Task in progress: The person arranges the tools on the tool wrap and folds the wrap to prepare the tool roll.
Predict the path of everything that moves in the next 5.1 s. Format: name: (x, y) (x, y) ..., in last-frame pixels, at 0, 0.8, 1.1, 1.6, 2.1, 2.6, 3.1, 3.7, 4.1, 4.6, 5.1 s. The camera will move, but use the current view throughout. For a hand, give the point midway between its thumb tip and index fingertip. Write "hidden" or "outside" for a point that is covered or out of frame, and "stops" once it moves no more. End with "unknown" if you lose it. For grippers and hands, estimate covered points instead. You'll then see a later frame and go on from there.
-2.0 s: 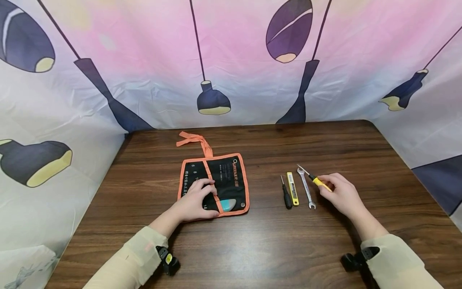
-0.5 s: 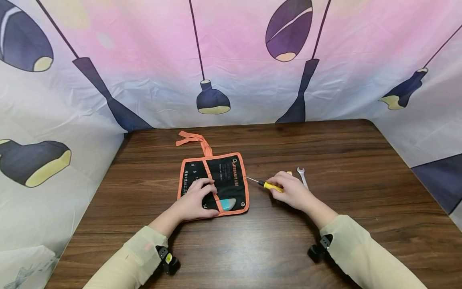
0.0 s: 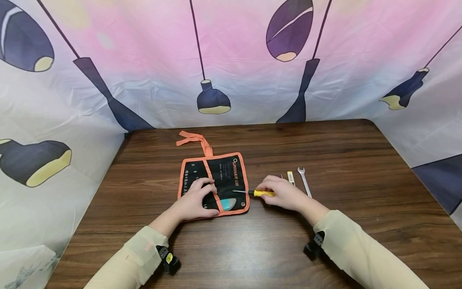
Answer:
yellow-handled screwdriver: (255, 193) (239, 193) (236, 192) (228, 193) (228, 193) (228, 194) (228, 193) (224, 193) stops
right hand: (253, 194) (238, 193) (235, 191) (225, 193) (237, 194) (240, 193) (240, 194) (234, 194) (230, 194) stops

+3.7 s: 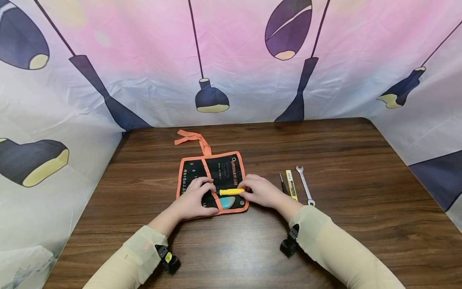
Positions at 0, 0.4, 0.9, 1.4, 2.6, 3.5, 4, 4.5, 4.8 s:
right hand: (233, 193) (229, 193) (226, 193) (229, 190) (226, 192) (223, 191) (223, 191) (223, 191) (228, 189)

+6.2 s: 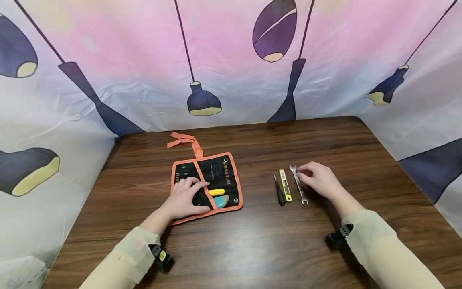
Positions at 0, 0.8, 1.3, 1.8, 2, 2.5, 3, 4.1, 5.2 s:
silver open-end wrench: (299, 185) (301, 183) (303, 179) (304, 180) (304, 179) (304, 180) (304, 180) (302, 183) (299, 175)
right hand: (292, 173) (297, 184) (303, 184) (302, 185) (302, 185) (304, 185) (304, 186) (302, 189) (301, 181)

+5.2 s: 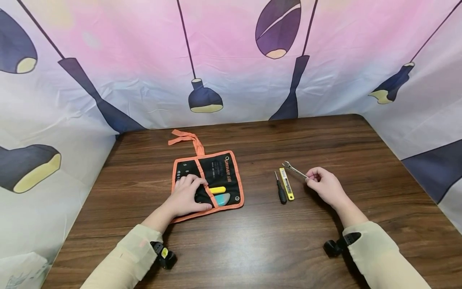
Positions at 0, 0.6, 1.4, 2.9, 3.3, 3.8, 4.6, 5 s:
silver open-end wrench: (301, 173) (281, 171) (260, 173) (232, 182) stops
right hand: (303, 180) (285, 176) (263, 177) (234, 183) (234, 183) (234, 186) (233, 185) (230, 185)

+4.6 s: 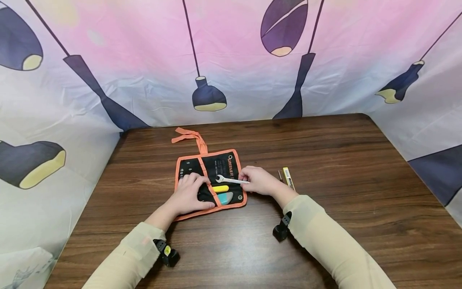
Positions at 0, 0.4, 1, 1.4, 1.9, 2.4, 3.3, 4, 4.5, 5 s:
silver open-end wrench: (235, 181) (233, 181) (229, 181) (227, 180) (225, 181) (225, 182) (226, 182) (224, 180) (221, 181) (218, 181)
right hand: (236, 184) (233, 184) (230, 182) (228, 182) (225, 182) (222, 183) (235, 182) (236, 180) (233, 179) (226, 180)

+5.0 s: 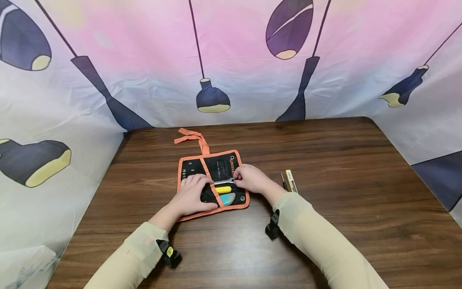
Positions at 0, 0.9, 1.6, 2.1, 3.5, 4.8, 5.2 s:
left hand: (210, 193) (210, 193) (210, 193) (210, 193) (209, 183) stops
right hand: (229, 181) (221, 182) (217, 182) (217, 183) (218, 182) (245, 163) (257, 163)

